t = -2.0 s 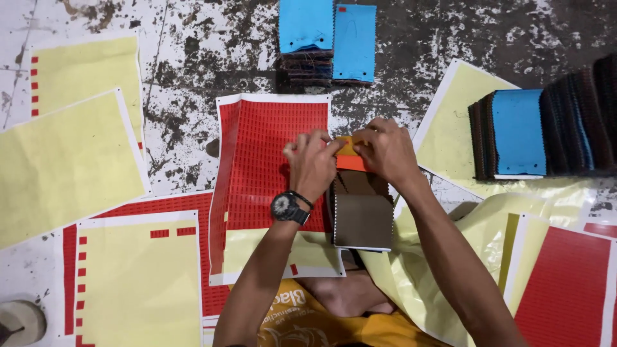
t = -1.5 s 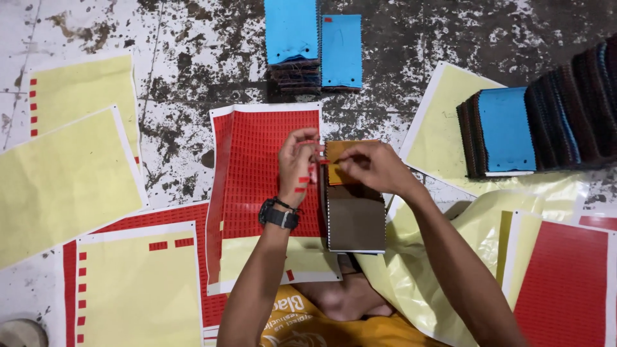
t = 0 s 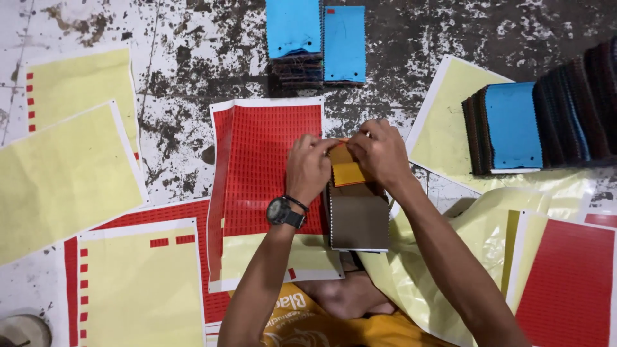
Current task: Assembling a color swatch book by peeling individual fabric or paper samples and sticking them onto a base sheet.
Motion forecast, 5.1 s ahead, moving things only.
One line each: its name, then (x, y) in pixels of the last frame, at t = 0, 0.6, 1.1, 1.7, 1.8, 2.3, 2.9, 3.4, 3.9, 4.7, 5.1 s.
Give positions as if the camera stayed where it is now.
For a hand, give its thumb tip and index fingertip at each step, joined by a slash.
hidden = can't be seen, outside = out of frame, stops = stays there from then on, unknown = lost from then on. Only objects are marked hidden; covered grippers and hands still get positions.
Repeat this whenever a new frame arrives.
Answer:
left hand: (321, 157)/(335, 143) (335, 135)/(339, 125) (321, 151)/(328, 146) (325, 156)/(337, 151) (324, 155)/(336, 148) (324, 137)/(333, 127) (315, 138)/(317, 124) (333, 147)/(324, 130) (323, 142)/(315, 129) (325, 126)/(334, 122) (325, 143)/(327, 128)
right hand: (351, 145)/(352, 144) (343, 165)/(339, 164) (345, 149)/(342, 149) (357, 148)/(353, 140) (353, 147)/(354, 144) (347, 172)/(342, 165) (354, 152)/(350, 151) (341, 152)/(343, 150) (353, 147)/(355, 144) (342, 179)/(336, 177) (353, 149)/(348, 150)

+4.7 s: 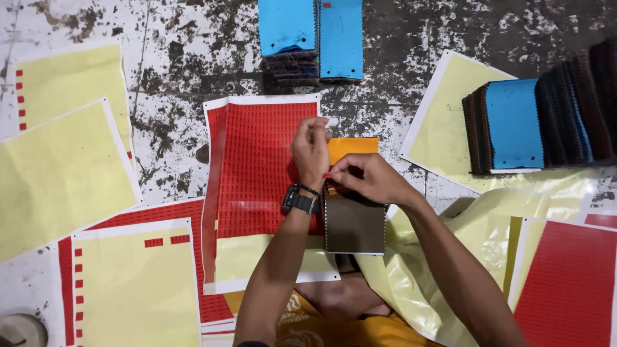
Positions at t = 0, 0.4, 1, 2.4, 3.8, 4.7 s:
red sticker sheet with yellow backing: (565, 281) (565, 281) (565, 281) (565, 281) (595, 307) (572, 296)
left hand: (318, 126)/(327, 122) (319, 143)/(321, 128) (328, 147)/(324, 134) (319, 145)/(339, 149) (509, 291)/(490, 238) (487, 281)/(489, 260)
right hand: (334, 181)/(329, 178) (346, 149)/(342, 150) (352, 149)/(347, 138) (367, 200)/(364, 188) (541, 309)/(541, 283) (500, 276)/(508, 279)

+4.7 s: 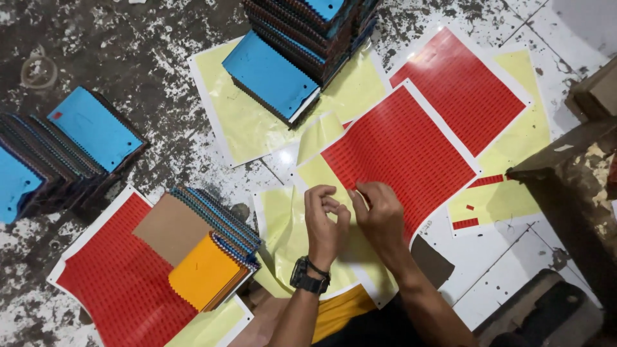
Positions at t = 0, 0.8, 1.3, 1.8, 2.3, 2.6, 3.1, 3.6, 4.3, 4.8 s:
red sticker sheet with yellow backing: (395, 164) (390, 165) (387, 171) (386, 177) (388, 175) (390, 173) (391, 171) (394, 174) (394, 174) (405, 171)
left hand: (341, 206)/(332, 189) (338, 199)/(329, 174) (336, 197)/(316, 170) (338, 195)/(317, 165) (332, 194)/(311, 166) (336, 195)/(319, 167) (338, 186)/(318, 165) (298, 180)/(293, 160) (285, 183)/(286, 164) (266, 196)/(271, 174)
right hand: (351, 192)/(358, 188) (346, 189)/(352, 186) (345, 184)/(353, 178) (354, 186)/(355, 174) (345, 180)/(357, 176) (347, 181)/(354, 177) (343, 176)/(355, 164) (320, 210)/(330, 199) (342, 179)/(353, 168) (350, 167)/(360, 158)

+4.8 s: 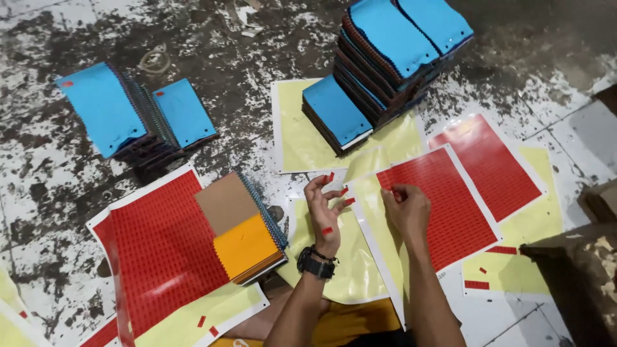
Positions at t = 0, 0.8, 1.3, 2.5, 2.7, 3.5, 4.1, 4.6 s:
multicolored fabric swatch book: (240, 227) (240, 227) (240, 227) (247, 220) stops
red sticker sheet with yellow backing: (429, 212) (437, 196) stops
left hand: (317, 192)/(323, 177) (189, 237)/(199, 210) (167, 239)/(198, 227) (198, 208)/(201, 197) (197, 211)/(195, 191) (199, 213)/(189, 185) (193, 209)/(204, 194) (182, 213)/(173, 189)
right hand: (384, 195)/(393, 190) (252, 252)/(261, 220) (212, 232)/(209, 230) (222, 188)/(210, 176) (222, 186)/(215, 179) (211, 199)/(209, 196) (218, 196)/(218, 193) (215, 188)/(220, 188)

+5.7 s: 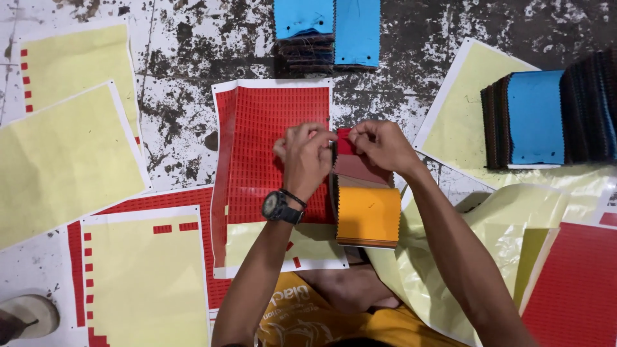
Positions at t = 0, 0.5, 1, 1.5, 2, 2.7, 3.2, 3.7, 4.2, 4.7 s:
left hand: (320, 152)/(333, 141) (329, 148)/(342, 139) (319, 140)/(324, 119) (331, 144)/(340, 125) (328, 145)/(338, 128) (333, 147)/(345, 130) (329, 148)/(344, 138) (324, 143)/(333, 124) (342, 122)/(351, 121) (330, 115)/(338, 125)
right hand: (357, 139)/(350, 139) (359, 142)/(353, 126) (356, 164)/(356, 152) (356, 150)/(350, 147) (359, 142)/(354, 138) (356, 145)/(351, 144) (353, 143)/(350, 140) (361, 133)/(365, 135) (349, 166)/(343, 164) (355, 163)/(348, 160)

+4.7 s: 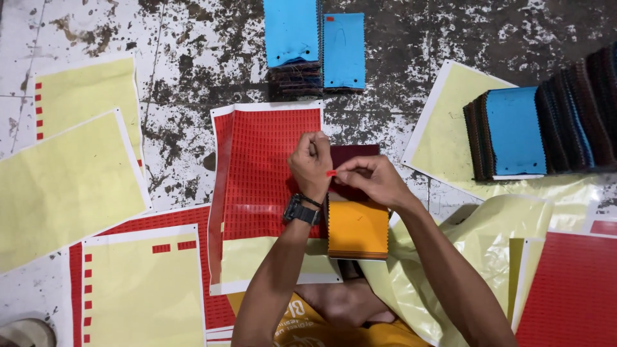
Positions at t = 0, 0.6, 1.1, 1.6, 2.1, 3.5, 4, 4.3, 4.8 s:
left hand: (317, 133)/(324, 143) (316, 153)/(317, 146) (322, 162)/(333, 155) (312, 148)/(318, 137) (326, 138)/(333, 131) (320, 148)/(327, 135) (321, 149)/(340, 145) (322, 145)/(341, 143) (324, 151)/(339, 150)
right hand: (340, 177)/(334, 174) (343, 154)/(339, 153) (346, 162)/(343, 142) (350, 180)/(352, 177) (336, 183)/(332, 181) (355, 175)/(355, 174) (346, 178)/(338, 157) (352, 190)/(347, 163) (361, 230)/(358, 227)

